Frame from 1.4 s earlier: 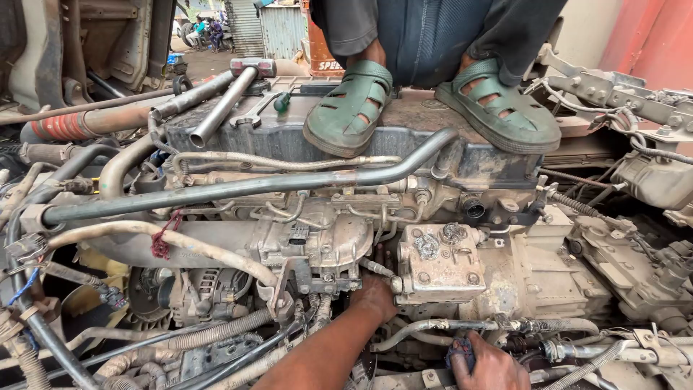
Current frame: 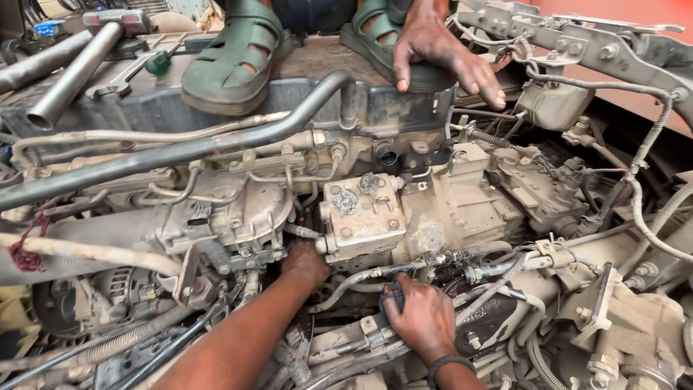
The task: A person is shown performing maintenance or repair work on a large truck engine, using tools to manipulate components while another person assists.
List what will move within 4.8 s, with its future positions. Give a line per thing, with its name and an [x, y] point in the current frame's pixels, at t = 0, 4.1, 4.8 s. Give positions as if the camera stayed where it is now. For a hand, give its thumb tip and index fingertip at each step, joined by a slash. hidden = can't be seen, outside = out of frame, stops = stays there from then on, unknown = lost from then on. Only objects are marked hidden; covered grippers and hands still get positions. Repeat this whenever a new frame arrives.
right hand: [391, 297]/[402, 279] outside/[472, 357] [428, 375]/[418, 347]

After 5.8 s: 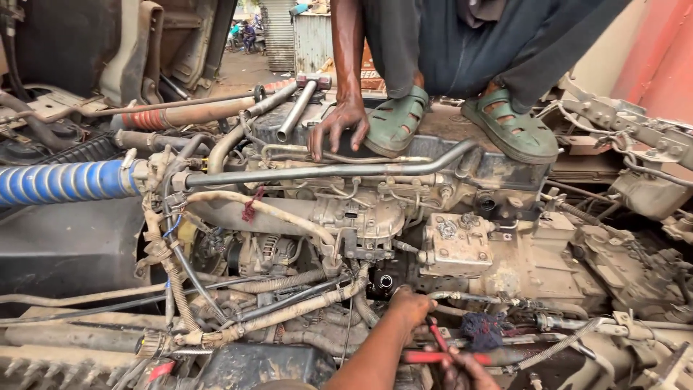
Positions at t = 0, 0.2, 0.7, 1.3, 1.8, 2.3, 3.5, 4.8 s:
red T-handle socket wrench: [435, 334] [428, 338] [434, 336] [432, 334] [433, 330] [435, 327] [427, 316] [406, 321]
left hand: [437, 306]/[427, 295] [426, 312]/[423, 299] [417, 321]/[403, 318] [416, 339]/[403, 321] [416, 319]/[404, 316] [417, 329]/[404, 316] [420, 315]/[402, 307] [414, 337]/[390, 320]
right hand: [457, 353]/[440, 355] [442, 352]/[430, 343] [428, 332]/[426, 332] [425, 328]/[420, 329] [428, 326]/[421, 325] [427, 323]/[420, 324] [423, 309]/[417, 304] [432, 359]/[441, 338]

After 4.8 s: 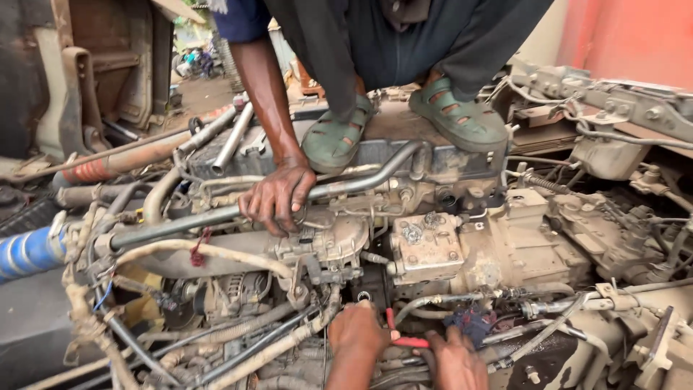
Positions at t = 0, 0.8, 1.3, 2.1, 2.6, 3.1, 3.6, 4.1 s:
left hand: [398, 337]/[373, 324] [411, 330]/[396, 314] [378, 332]/[374, 324] [376, 336]/[371, 325] [385, 325]/[369, 319] [368, 306]/[355, 306] [366, 311]/[357, 311] [365, 317]/[356, 314]
right hand: [424, 355]/[430, 331] [406, 286]/[412, 266] [408, 323]/[394, 321] [405, 322]/[395, 316] [396, 313]/[389, 310] [402, 317]/[395, 316] [403, 321]/[396, 316] [400, 315]/[392, 311]

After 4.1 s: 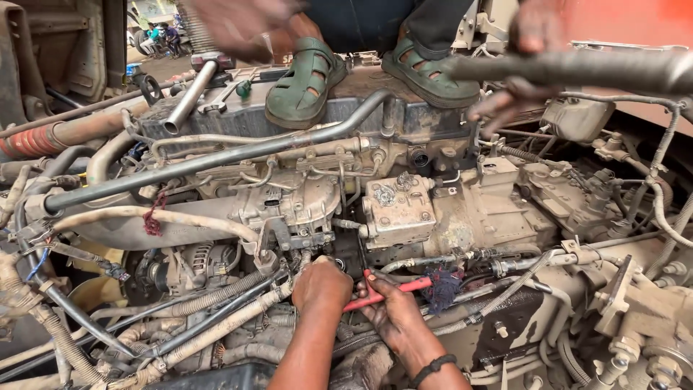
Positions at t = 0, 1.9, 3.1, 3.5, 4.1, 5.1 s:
red T-handle socket wrench: [368, 277] [544, 273] hidden outside hidden hidden
left hand: [338, 279]/[330, 277] [345, 251]/[334, 245] unknown
right hand: [374, 277]/[366, 274] [597, 315]/[586, 294] unknown

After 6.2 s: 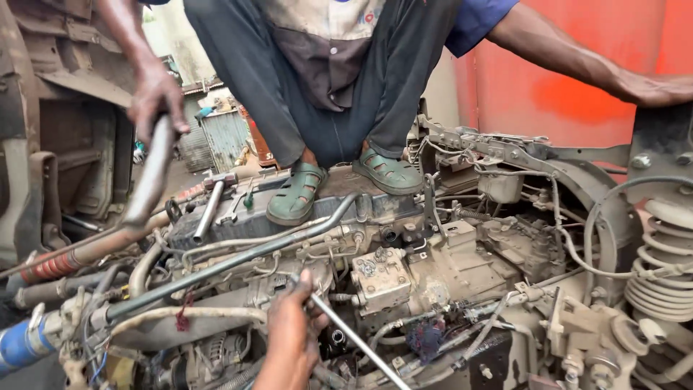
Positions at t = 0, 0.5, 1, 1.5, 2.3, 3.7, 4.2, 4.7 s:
silver T-handle socket wrench: [355, 338] [355, 331] [385, 364] [363, 326] [366, 337] stops
left hand: [307, 284]/[317, 287] [338, 295]/[336, 304] [360, 320]/[353, 326] [357, 323]/[359, 321] [366, 324]/[365, 321] [361, 315]/[357, 314] [361, 323]/[361, 318] [365, 319]/[364, 318]

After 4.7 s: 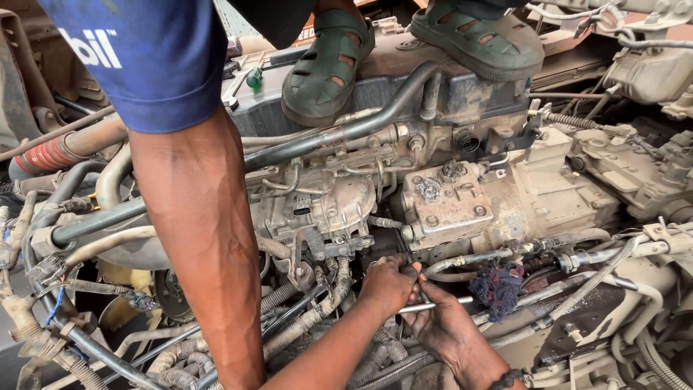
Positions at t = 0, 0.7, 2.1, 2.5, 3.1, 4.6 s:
red T-handle socket wrench: hidden hidden hidden hidden [560, 325] [422, 337]
silver T-handle socket wrench: [416, 286] outside hidden hidden hidden hidden
left hand: [416, 268]/[413, 265] [418, 258]/[399, 251] [399, 264]/[383, 251] [409, 268]/[383, 255] [419, 267]/[411, 270] [414, 306]/[412, 306]
right hand: [423, 281]/[417, 283] outside unknown

